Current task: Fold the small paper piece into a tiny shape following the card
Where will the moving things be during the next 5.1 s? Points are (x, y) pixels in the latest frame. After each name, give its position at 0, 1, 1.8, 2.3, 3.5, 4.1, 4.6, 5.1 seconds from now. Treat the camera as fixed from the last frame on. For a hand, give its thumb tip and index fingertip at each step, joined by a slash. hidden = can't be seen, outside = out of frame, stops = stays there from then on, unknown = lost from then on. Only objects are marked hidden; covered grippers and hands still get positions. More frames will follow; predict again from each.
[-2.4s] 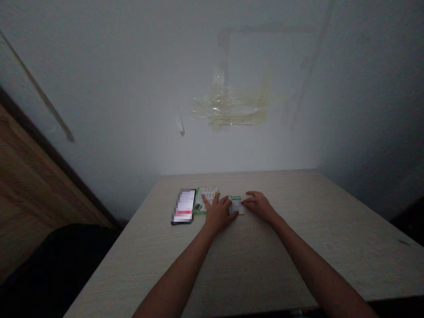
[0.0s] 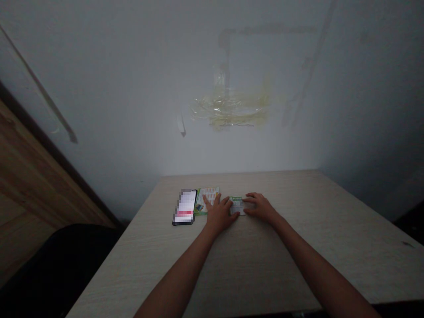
right hand: (246, 210)/(243, 200) (248, 208)/(244, 207) (245, 201)/(242, 198) (245, 201)/(241, 196) (245, 205)/(242, 197) (246, 213)/(243, 200) (246, 214)/(243, 201) (247, 208)/(244, 207)

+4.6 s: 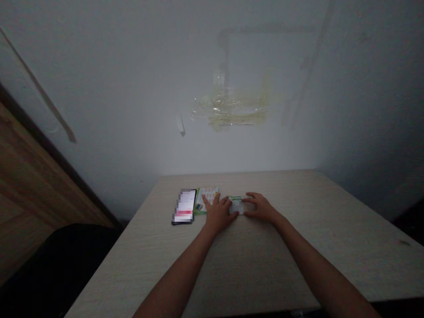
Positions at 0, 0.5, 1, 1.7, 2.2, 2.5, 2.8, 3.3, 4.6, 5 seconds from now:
right hand: (246, 214)/(242, 200) (247, 207)/(244, 207) (244, 201)/(242, 200) (244, 201)/(241, 195) (245, 203)/(242, 199) (244, 203)/(243, 201) (244, 204)/(242, 201) (245, 210)/(243, 201) (243, 212)/(240, 210) (243, 212)/(241, 210)

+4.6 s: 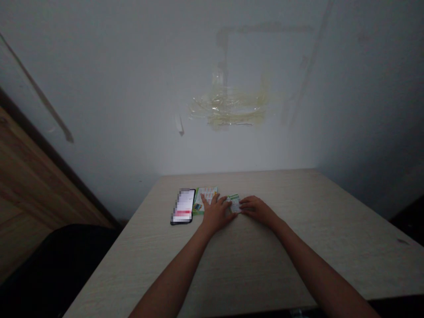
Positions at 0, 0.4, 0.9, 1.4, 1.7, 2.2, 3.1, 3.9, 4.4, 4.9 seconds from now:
left hand: (237, 214)/(234, 204) (236, 211)/(234, 206) (235, 211)/(231, 197) (234, 212)/(232, 204) (236, 214)/(233, 206) (237, 215)/(234, 206) (235, 211)/(233, 206) (232, 205)/(232, 200) stops
right hand: (242, 211)/(239, 209) (242, 211)/(239, 209) (244, 205)/(239, 198) (249, 206)/(243, 198) (249, 211)/(243, 202) (249, 212)/(243, 204) (248, 211)/(244, 205) (249, 201)/(247, 198) (249, 203)/(244, 195) (245, 207)/(241, 203)

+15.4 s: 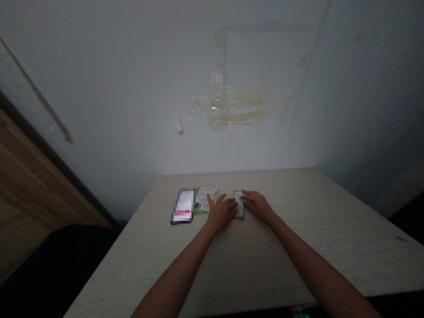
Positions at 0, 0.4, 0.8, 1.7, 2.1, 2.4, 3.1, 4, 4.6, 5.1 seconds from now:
right hand: (244, 202)/(240, 198) (245, 201)/(243, 200) (245, 197)/(243, 196) (246, 197)/(243, 193) (245, 199)/(243, 197) (245, 201)/(243, 198) (245, 206)/(243, 197) (244, 205)/(242, 198) (245, 213)/(243, 199) (244, 215)/(243, 199)

